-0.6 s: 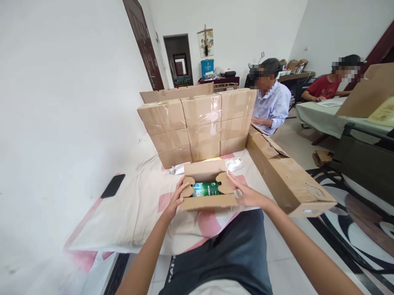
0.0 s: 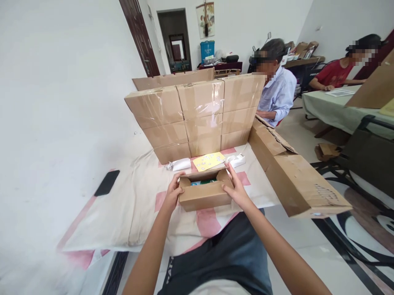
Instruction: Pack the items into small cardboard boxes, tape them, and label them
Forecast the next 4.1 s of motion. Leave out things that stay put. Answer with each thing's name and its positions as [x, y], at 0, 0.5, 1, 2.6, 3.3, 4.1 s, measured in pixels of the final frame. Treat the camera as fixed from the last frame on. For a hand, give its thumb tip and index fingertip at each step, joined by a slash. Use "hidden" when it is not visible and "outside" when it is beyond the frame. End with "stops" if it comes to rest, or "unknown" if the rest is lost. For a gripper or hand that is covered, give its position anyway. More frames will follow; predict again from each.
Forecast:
white pack of tape strips: [235, 160] [235, 160] [235, 160] [238, 172] stops
left hand: [183, 188]/[184, 172] [206, 199]/[205, 183] [203, 199]/[203, 183] stops
right hand: [223, 185]/[227, 163] [228, 180]/[221, 174] [238, 158]/[236, 152] [237, 164]/[239, 166] unknown

